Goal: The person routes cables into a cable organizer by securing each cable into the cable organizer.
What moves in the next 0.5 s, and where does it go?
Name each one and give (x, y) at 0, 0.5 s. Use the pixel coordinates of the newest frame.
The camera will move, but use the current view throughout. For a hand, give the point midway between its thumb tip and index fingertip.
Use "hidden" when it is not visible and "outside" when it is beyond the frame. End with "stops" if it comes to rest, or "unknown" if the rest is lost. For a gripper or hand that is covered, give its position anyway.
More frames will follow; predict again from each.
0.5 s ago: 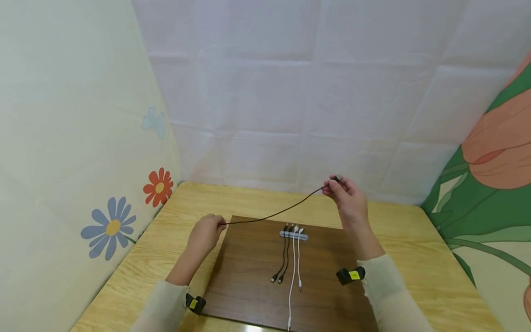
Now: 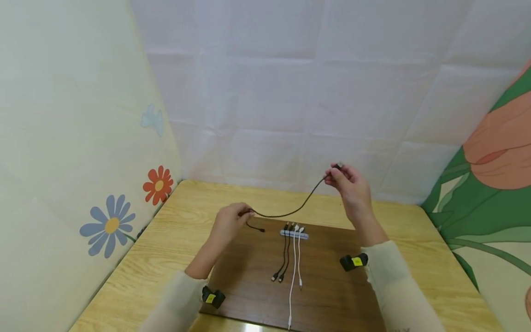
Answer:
left hand: (256, 217) (302, 259)
right hand: (335, 168) (335, 155)

